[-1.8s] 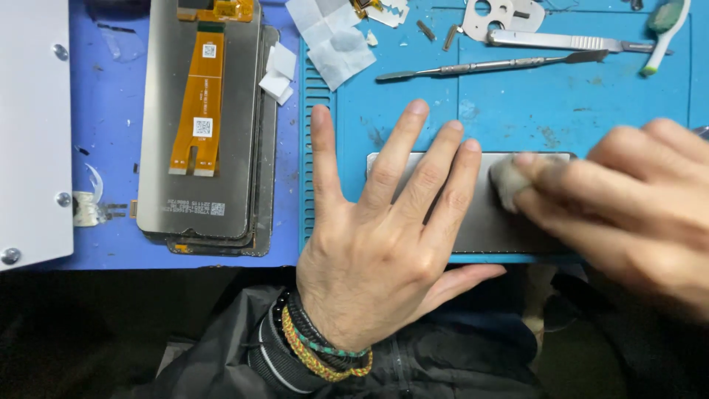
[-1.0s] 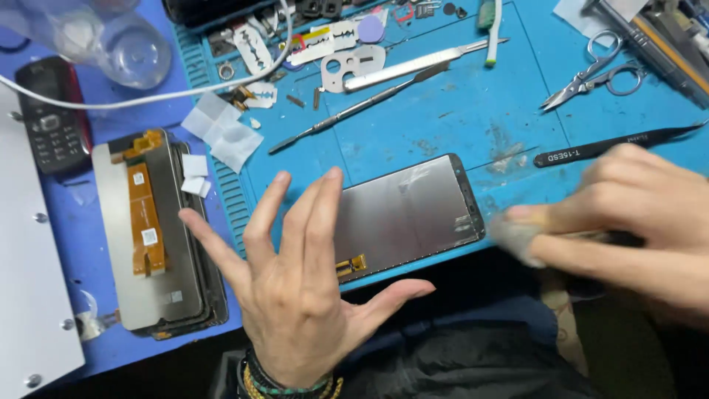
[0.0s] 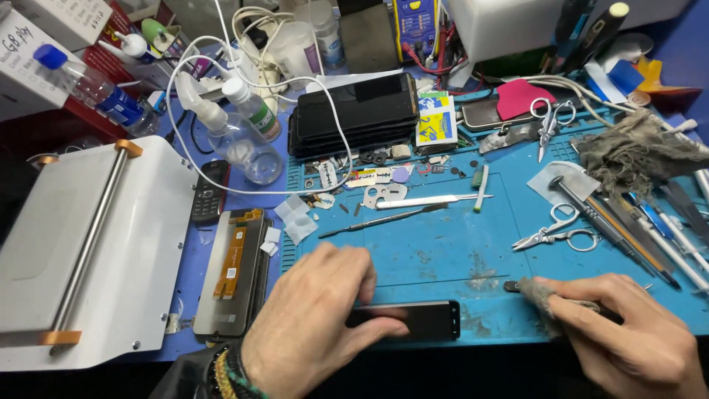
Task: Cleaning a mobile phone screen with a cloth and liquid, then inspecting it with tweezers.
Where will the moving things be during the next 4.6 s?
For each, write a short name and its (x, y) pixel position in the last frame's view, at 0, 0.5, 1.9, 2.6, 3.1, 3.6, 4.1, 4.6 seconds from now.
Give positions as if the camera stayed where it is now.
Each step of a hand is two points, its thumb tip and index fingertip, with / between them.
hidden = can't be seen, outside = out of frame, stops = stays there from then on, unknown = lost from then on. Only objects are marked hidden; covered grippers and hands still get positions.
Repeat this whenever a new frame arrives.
phone screen panel with small yellow flex cable: (377, 321) (348, 251) (400, 286) (385, 295) stops
grey cleaning cloth: (543, 299) (540, 295) (698, 175) (605, 196) stops
black curved tweezers: (576, 295) (576, 295) (576, 295) (563, 292) (554, 284) (570, 310) (579, 295) (583, 297)
left hand: (401, 322)/(366, 293) (340, 268)/(329, 229) (434, 308)/(394, 229) (436, 333)/(423, 275) (431, 316)/(443, 279) (436, 298)/(429, 269) (426, 291)/(418, 266) (426, 291)/(417, 267)
right hand: (567, 322)/(540, 301) (561, 315)/(538, 295) outside/(702, 156) (605, 309)/(560, 278) (560, 271)/(533, 274) (562, 298)/(546, 287) (567, 283)/(553, 281) (580, 296)/(564, 290)

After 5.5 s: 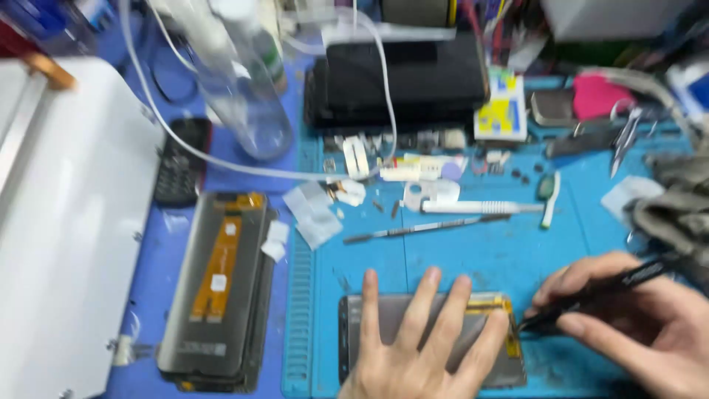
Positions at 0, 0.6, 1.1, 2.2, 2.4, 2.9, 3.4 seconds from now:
black curved tweezers: (598, 290) (630, 272) (634, 286) (557, 295) (559, 295) (557, 304) (552, 335)
left hand: (479, 334)/(501, 313) (482, 309)/(508, 283) (487, 315)/(508, 286) (465, 333)/(484, 292) (466, 331)/(482, 290) (465, 332)/(481, 293) (468, 333)/(482, 298)
right hand: (571, 328)/(563, 291) (574, 282)/(561, 270) (571, 287)/(572, 282) (589, 292)/(579, 268) (589, 288)/(577, 269) (591, 298)/(591, 284) (594, 349)/(596, 335)

